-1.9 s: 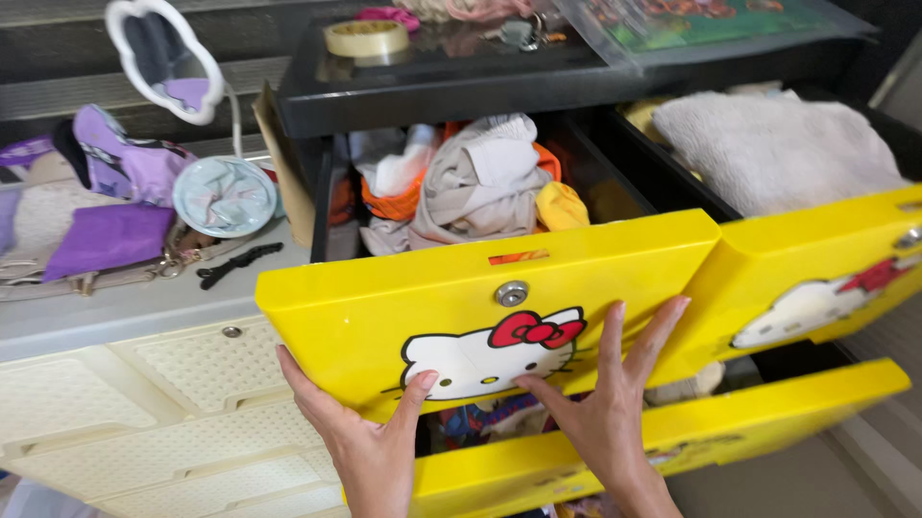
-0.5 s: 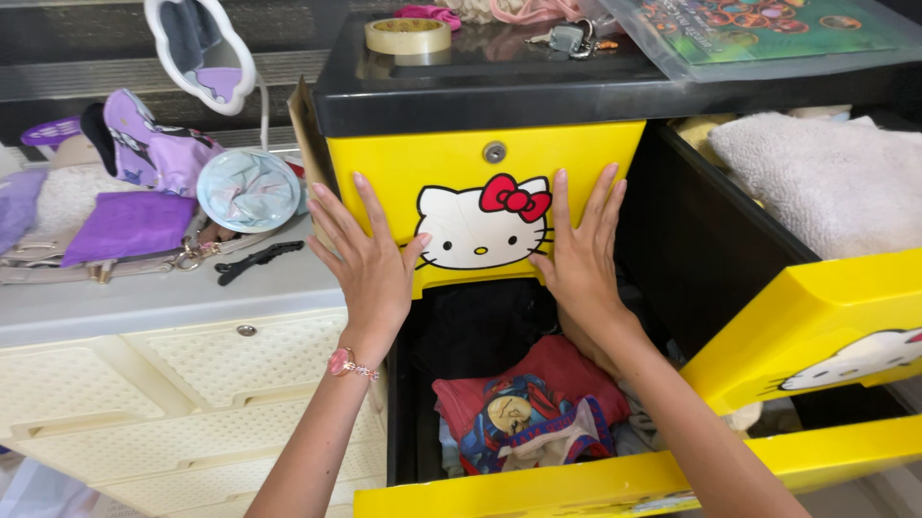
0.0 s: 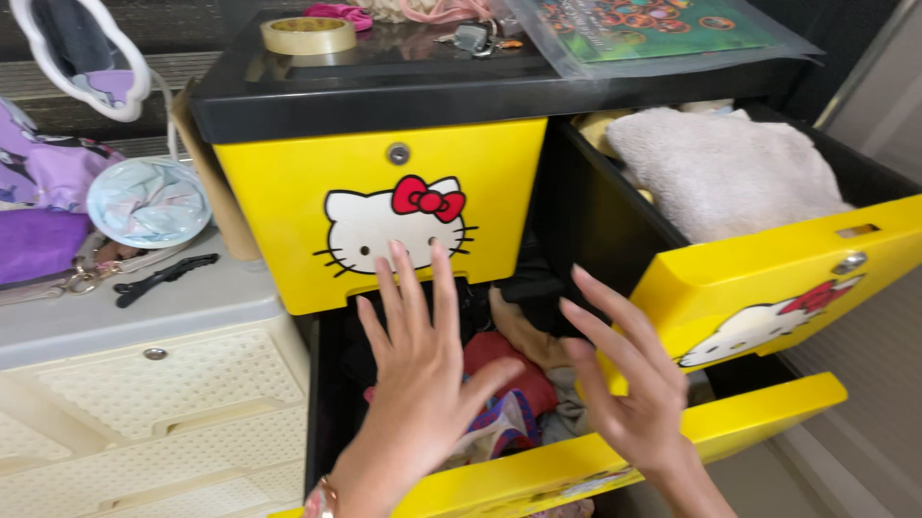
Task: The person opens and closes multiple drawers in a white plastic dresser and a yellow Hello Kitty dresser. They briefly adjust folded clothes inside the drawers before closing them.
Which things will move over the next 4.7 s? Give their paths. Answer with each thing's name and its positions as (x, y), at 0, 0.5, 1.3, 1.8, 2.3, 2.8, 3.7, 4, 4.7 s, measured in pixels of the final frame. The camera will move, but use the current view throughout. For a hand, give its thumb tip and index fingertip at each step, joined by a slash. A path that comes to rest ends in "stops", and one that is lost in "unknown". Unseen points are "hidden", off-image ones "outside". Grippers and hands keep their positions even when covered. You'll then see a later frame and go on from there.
small yellow Hello Kitty drawer: (771, 302) (829, 305) (834, 284) (797, 278) (757, 250) (711, 224) (675, 184) (695, 191) (704, 218)
left hand: (520, 363)/(430, 251) (689, 350)/(607, 253) (665, 286)/(576, 208) (692, 305)/(768, 243) (708, 268)/(793, 226) (661, 271)/(750, 200) (632, 232)/(708, 151) (665, 265)/(686, 179) outside/(448, 461)
right hand: (576, 340)/(572, 305) (735, 328)/(865, 276) (758, 199)/(812, 120) (673, 175)/(631, 123) (644, 166)/(619, 125) (747, 114)/(737, 133) (684, 184)/(790, 111) (688, 262)/(722, 195) (676, 470)/(695, 409)

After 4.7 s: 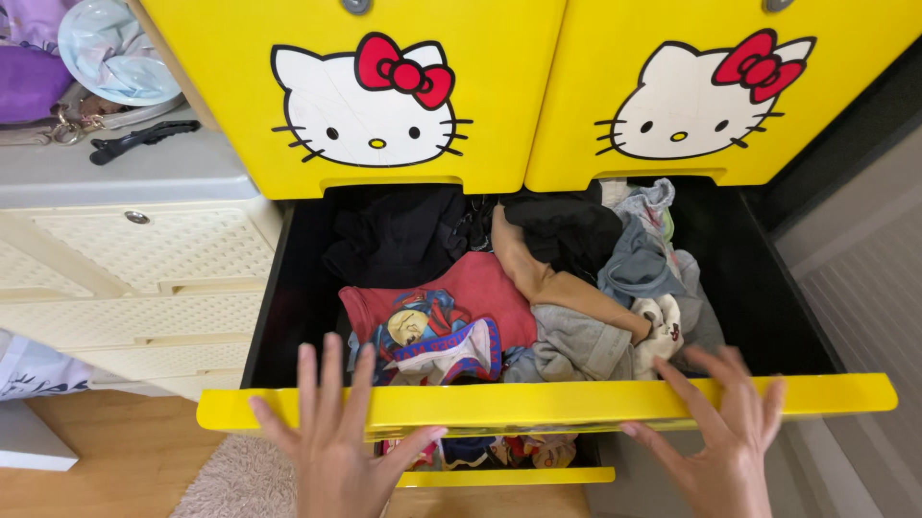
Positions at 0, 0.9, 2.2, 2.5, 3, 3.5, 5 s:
wide yellow Hello Kitty drawer: (545, 407) (549, 342) (530, 245) stops
wide yellow Hello Kitty drawer: hidden (518, 414) (518, 414) (518, 414) (518, 414) (518, 414) (516, 347)
left hand: (436, 432)/(359, 354) (417, 347)/(275, 284) (418, 229)/(289, 229) (494, 346)/(458, 295) (523, 360)/(513, 303) (492, 367)/(459, 325) (336, 336)/(345, 332)
right hand: (625, 427)/(665, 368) (633, 344)/(787, 299) (614, 233)/(731, 223) (557, 311)/(569, 284) (538, 325)/(557, 303) (598, 389)/(638, 370) (600, 342)/(633, 314)

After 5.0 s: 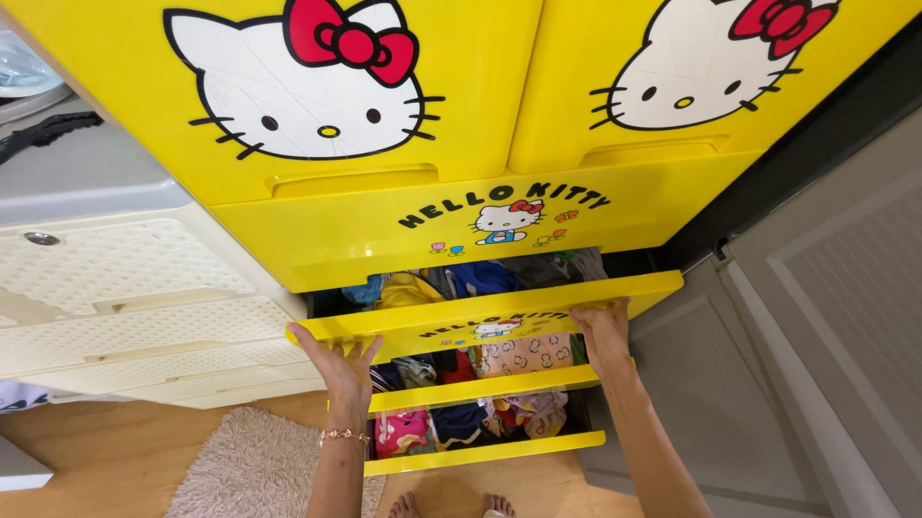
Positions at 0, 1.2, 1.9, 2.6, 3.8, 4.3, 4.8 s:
wide yellow Hello Kitty drawer: (493, 324) (486, 282) (487, 312) stops
pink floral folded garment: hidden (525, 306) (535, 323) (535, 363) (421, 373) (438, 366) (423, 368)
left hand: (293, 333)/(306, 329) (306, 292)/(321, 289) (445, 324)/(460, 317) (462, 334)/(481, 336) (379, 379)/(366, 365) (425, 383)/(427, 358) (413, 374)/(342, 377)
right hand: (578, 312)/(609, 280) (575, 287)/(600, 256) (545, 317)/(542, 314) (556, 369)/(551, 369) (463, 359)/(466, 333) (445, 374)/(426, 358) (528, 339)/(586, 321)

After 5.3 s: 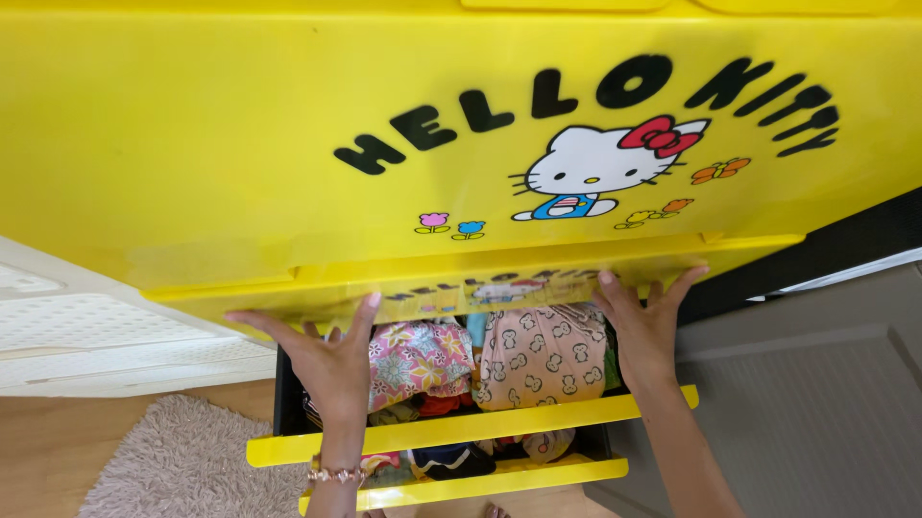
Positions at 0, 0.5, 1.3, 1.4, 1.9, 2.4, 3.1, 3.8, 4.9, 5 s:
wide yellow Hello Kitty drawer: (497, 285) (478, 281) stops
wide yellow Hello Kitty drawer: (478, 426) (478, 426) (478, 426) (478, 426) (477, 421) (463, 344) (457, 308) (469, 305) stops
wide yellow Hello Kitty drawer: (468, 486) (468, 486) (468, 486) (468, 486) (468, 486) (468, 486) (468, 486) (457, 484) (462, 409) (457, 378)
left hand: (375, 299)/(222, 314) (378, 324)/(263, 334) (476, 447)/(445, 406) (458, 437)/(391, 401) (345, 437)/(312, 442) (295, 373)/(319, 350) (268, 355)/(297, 343) (370, 475)/(377, 488) (377, 417)/(374, 418) (373, 392)/(379, 395)
right hand: (609, 278)/(704, 268) (565, 303)/(591, 282) (515, 386)/(527, 388) (533, 390)/(533, 389) (602, 415)/(597, 402) (584, 354)/(591, 309) (579, 320)/(584, 287) (560, 450)/(558, 457) (573, 382)/(572, 387) (568, 359)/(566, 360)

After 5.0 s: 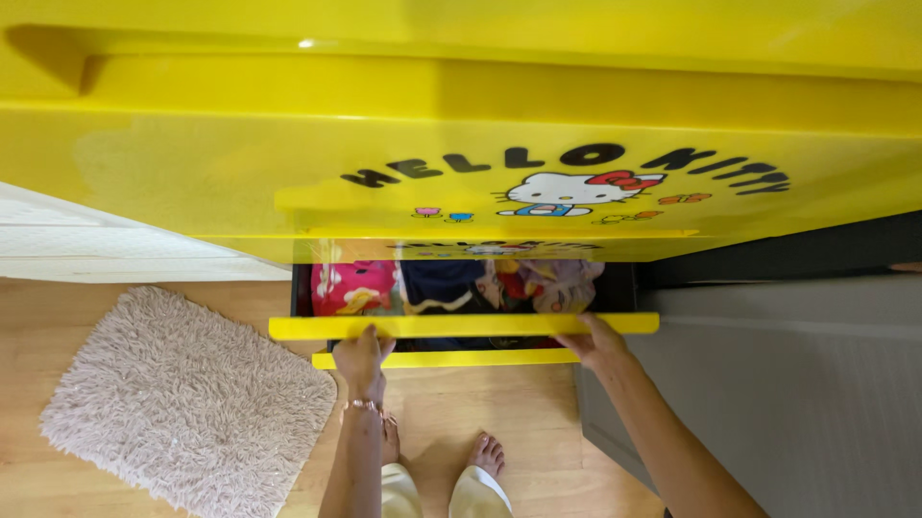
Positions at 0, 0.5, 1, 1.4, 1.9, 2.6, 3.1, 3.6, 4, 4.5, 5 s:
wide yellow Hello Kitty drawer: (465, 325) (463, 265) (461, 261) (470, 200) stops
wide yellow Hello Kitty drawer: (454, 358) (454, 358) (454, 358) (447, 360) (458, 365) (462, 340) (457, 289) (459, 276) (467, 273) (463, 260) (462, 260)
left hand: (372, 326)/(378, 330) (367, 287)/(373, 279) (359, 280)/(360, 264) (345, 369)/(351, 378) (369, 359)/(378, 376) (367, 330)/(378, 337) (308, 288)/(351, 271) (293, 304)/(319, 289) (285, 290)/(335, 249) (282, 264)/(341, 223) (294, 256)/(347, 231)
right hand: (579, 316)/(575, 317) (575, 282)/(577, 261) (562, 275)/(564, 254) (551, 350)/(545, 351) (538, 348)/(532, 354) (545, 327)/(555, 325) (540, 295)/(541, 275) (604, 283)/(587, 279) (625, 248)/(574, 237) (552, 237)/(536, 237) (440, 213)/(442, 220)

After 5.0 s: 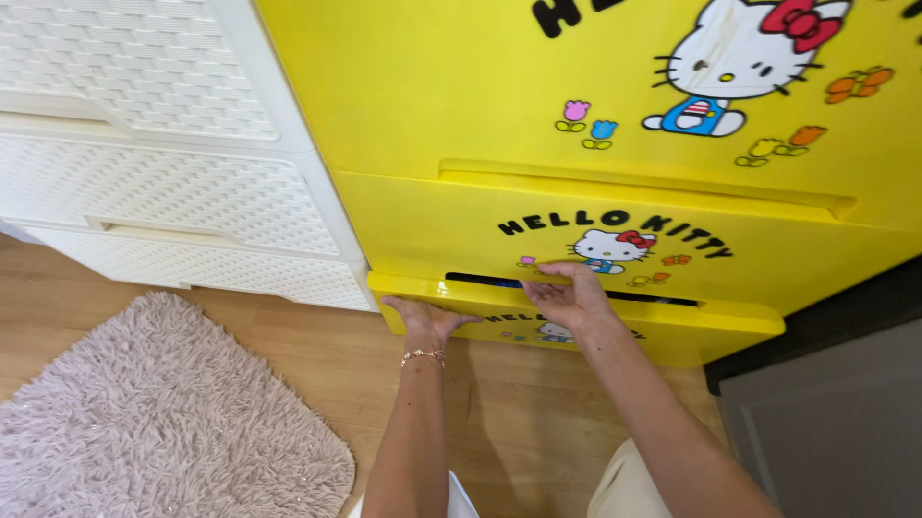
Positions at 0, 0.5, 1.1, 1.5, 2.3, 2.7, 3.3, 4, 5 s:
wide yellow Hello Kitty drawer: (565, 322) (565, 315) (550, 311) (551, 315) (481, 387) stops
left hand: (378, 295)/(430, 273) (372, 289)/(425, 266) (363, 290)/(432, 256) (365, 281)/(431, 252) (422, 264)/(432, 271) (468, 275)/(510, 266) (498, 361)/(535, 358) outside unknown
right hand: (543, 267)/(537, 273) (586, 291)/(579, 293) (700, 323)/(656, 305) (706, 314)/(651, 308) (744, 314)/(666, 285) (668, 318)/(617, 312) (666, 458)/(633, 428) outside unknown

